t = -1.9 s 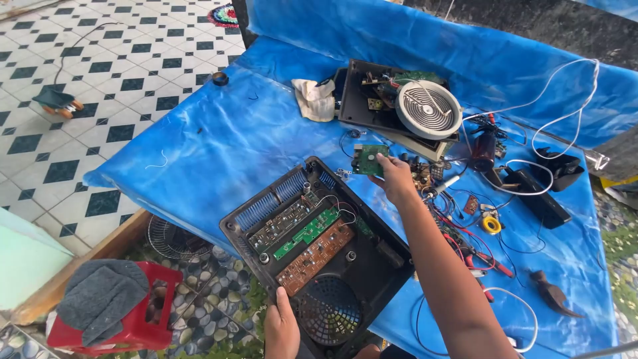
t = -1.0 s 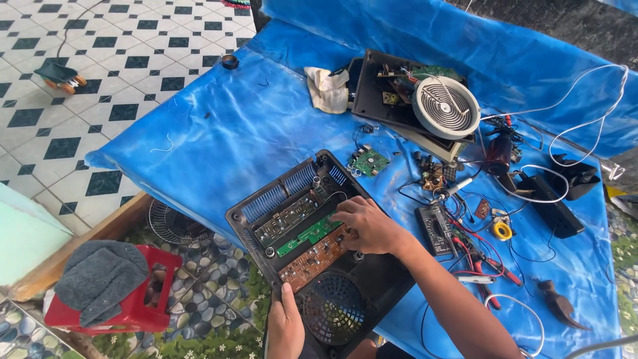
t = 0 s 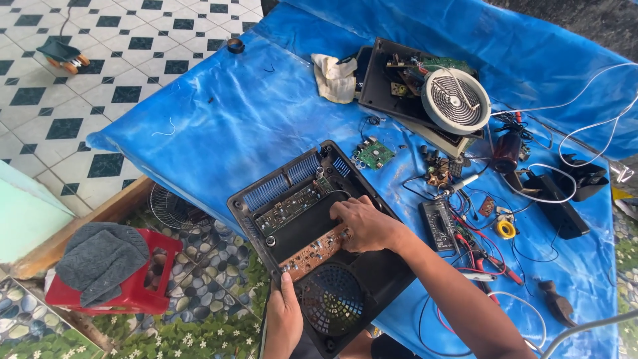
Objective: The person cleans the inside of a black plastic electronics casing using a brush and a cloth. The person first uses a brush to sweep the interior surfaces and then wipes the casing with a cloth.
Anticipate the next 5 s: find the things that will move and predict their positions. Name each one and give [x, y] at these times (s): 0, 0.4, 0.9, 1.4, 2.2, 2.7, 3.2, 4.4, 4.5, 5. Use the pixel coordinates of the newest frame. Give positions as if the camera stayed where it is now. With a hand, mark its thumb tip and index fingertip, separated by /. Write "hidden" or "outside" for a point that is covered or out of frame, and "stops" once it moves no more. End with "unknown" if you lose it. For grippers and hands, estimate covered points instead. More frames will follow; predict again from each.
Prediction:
long brown circuit board: [315, 252] [325, 167] [388, 133] [400, 138] [402, 138] [402, 150] [393, 140] [384, 137] stops
left hand: [285, 274]/[297, 298] [284, 274]/[286, 273] [298, 277]/[261, 263] [369, 229]/[347, 203] [377, 199]/[376, 199] [374, 204]/[375, 207] [371, 206]/[370, 211] [360, 205]/[360, 216] stops
right hand: [346, 246]/[335, 221] [347, 199]/[340, 195] [372, 163]/[372, 159] [388, 159]/[383, 161] [387, 156]/[384, 159] [392, 154]/[387, 162] [388, 141]/[387, 153] [384, 201]/[383, 196] [379, 215]/[377, 207] [371, 196]/[367, 180]

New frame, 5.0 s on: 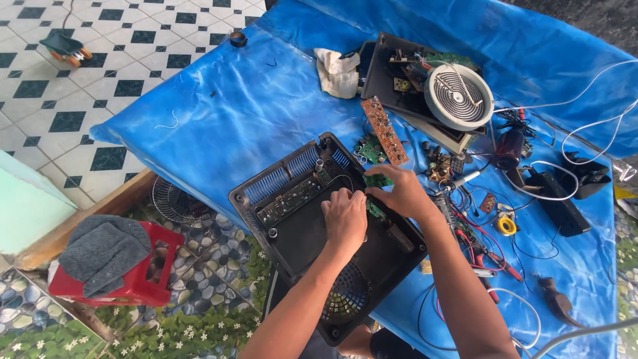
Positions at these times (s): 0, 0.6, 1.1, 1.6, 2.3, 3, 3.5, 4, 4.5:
long green circuit board: [379, 181] [396, 153] [391, 175] stops
small green circuit board: [376, 210] [376, 210] [374, 208] [374, 204] [391, 139] hidden hidden hidden hidden
long dark circuit board: [290, 200] [290, 200] [290, 200] [290, 200] [290, 200] [290, 200] [291, 195] [378, 123] [369, 147]
small black rectangular component: [401, 237] [401, 237] [401, 237] [401, 237] [401, 237] [401, 237] [401, 237] [401, 237] [388, 221]
left hand: [363, 199]/[360, 205] [363, 200]/[362, 208] [362, 198]/[363, 207] [322, 211]/[322, 210] [313, 237]/[316, 243] stops
right hand: [369, 189]/[365, 173] [384, 162]/[392, 140] [373, 216]/[373, 201] [372, 212]/[378, 203] [382, 141]/[388, 157] [349, 168]/[352, 141] [321, 189]/[314, 176] [386, 139]/[394, 128] [383, 231]/[389, 207]

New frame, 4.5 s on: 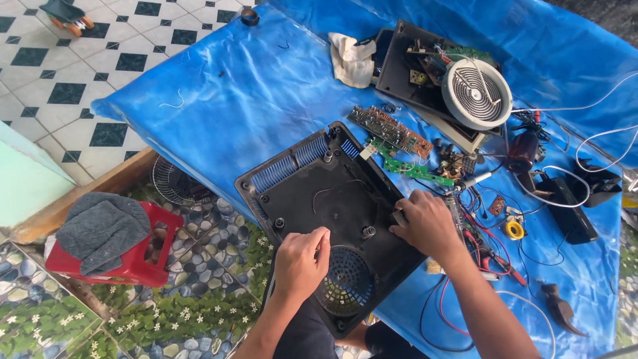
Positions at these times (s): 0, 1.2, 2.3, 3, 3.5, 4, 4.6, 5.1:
black plastic casing: [334, 225] [334, 224] [315, 148] [269, 122] [276, 148] [318, 156] [332, 156] [338, 164]
small black rectangular component: [400, 218] [432, 146] [432, 146] [432, 146] [432, 146] [432, 146] [432, 146] hidden
small paintbrush: [454, 270] [454, 270] [454, 270] [454, 270] [454, 270] [458, 271] [493, 257] [466, 188]
left hand: [324, 235]/[327, 241] [292, 252]/[291, 241] [229, 169]/[248, 162] [207, 167]/[223, 194] [224, 186]/[226, 204] [250, 201]/[256, 198] [261, 200]/[266, 185] [264, 208]/[261, 179]
right hand: [393, 228]/[399, 204] [368, 157]/[369, 150] [401, 133]/[407, 122] [521, 185]/[517, 180] [517, 234]/[513, 233] [469, 281]/[472, 270] [487, 277]/[494, 263] [461, 183]/[469, 176]

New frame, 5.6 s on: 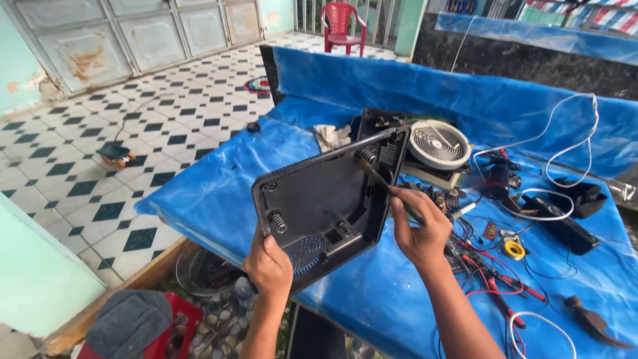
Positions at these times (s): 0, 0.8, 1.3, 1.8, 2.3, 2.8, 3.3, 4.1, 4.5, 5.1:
black plastic casing: [327, 204] [336, 207] [331, 209] [335, 206] [329, 203] [331, 199] [331, 194] [242, 205] [247, 204] [352, 187]
small paintbrush: [389, 187] [392, 223] [401, 159] [386, 226] [359, 241] [316, 253] [291, 228] [395, 184] [403, 193] [407, 200]
metal coil spring: [366, 156] [366, 156] [383, 150] hidden hidden hidden hidden hidden hidden hidden
metal coil spring: [277, 222] [277, 222] [277, 222] [277, 222] [277, 222] [277, 222] [269, 211] hidden hidden hidden
left hand: [269, 241]/[262, 221] [274, 247]/[266, 223] [271, 243]/[265, 222] [273, 239]/[266, 220] [269, 234]/[264, 217] [267, 232]/[263, 215] [266, 225]/[264, 212] [180, 252]/[207, 259] [185, 246]/[205, 257] [293, 192]/[287, 177]
right hand: [394, 200]/[394, 193] [386, 224]/[383, 225] [403, 176]/[398, 161] [381, 227]/[380, 224] [343, 237]/[357, 248] [300, 247]/[300, 231] [277, 226]/[268, 203] [391, 186]/[390, 182] [390, 197]/[403, 184] [382, 187]/[391, 204]

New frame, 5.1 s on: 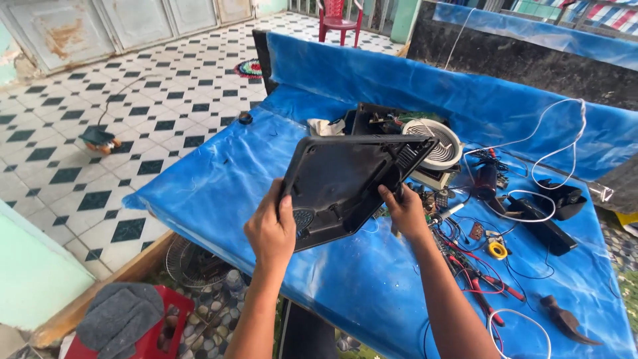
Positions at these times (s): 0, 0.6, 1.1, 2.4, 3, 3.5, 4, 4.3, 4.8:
black plastic casing: [344, 189] [357, 170] [366, 173] [359, 175] [333, 176] [341, 174] [349, 171] stops
small paintbrush: [398, 207] [419, 194] [394, 188] [384, 196] [372, 220] [376, 219] [364, 228] [357, 229] [373, 218]
left hand: [286, 197]/[280, 181] [327, 164]/[309, 155] [338, 173]/[315, 162] [328, 182]/[308, 172] [302, 174]/[286, 172] [310, 175]/[292, 170] [321, 173]/[301, 167] stops
right hand: [374, 188]/[382, 205] [443, 175]/[412, 186] [404, 174]/[386, 184] [387, 185]/[374, 195] [366, 224]/[362, 225] [365, 217]/[360, 222] [360, 229]/[356, 230] [353, 228]/[351, 232] [356, 212]/[360, 224]

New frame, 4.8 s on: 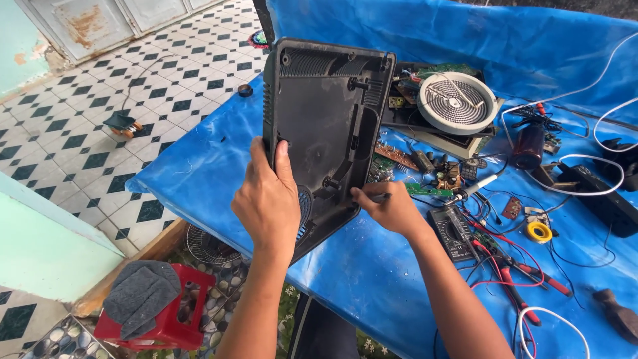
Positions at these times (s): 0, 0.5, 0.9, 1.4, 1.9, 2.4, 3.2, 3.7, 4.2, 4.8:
black plastic casing: [321, 143] [326, 142] [334, 140] [319, 142] [328, 141] [330, 142] [308, 146] stops
small paintbrush: [370, 198] [373, 201] [373, 194] [374, 198] [370, 202] [374, 190] [375, 201] [383, 179] [371, 182] [384, 162]
left hand: [284, 146]/[263, 143] [289, 147]/[266, 142] [297, 147]/[271, 139] [279, 145]/[259, 142] [292, 149]/[267, 144] [291, 150]/[267, 144] [270, 143]/[252, 144] [267, 143]/[249, 143] [271, 142]/[252, 141] [265, 146]/[250, 145]
right hand: [349, 192]/[355, 205] [357, 197]/[365, 207] [358, 192]/[364, 203] [362, 201]/[361, 185] [362, 206]/[364, 202] [360, 187]/[370, 194] [363, 196]/[371, 205] [372, 173]/[373, 178] [366, 178]/[363, 179] [384, 159]/[375, 165]

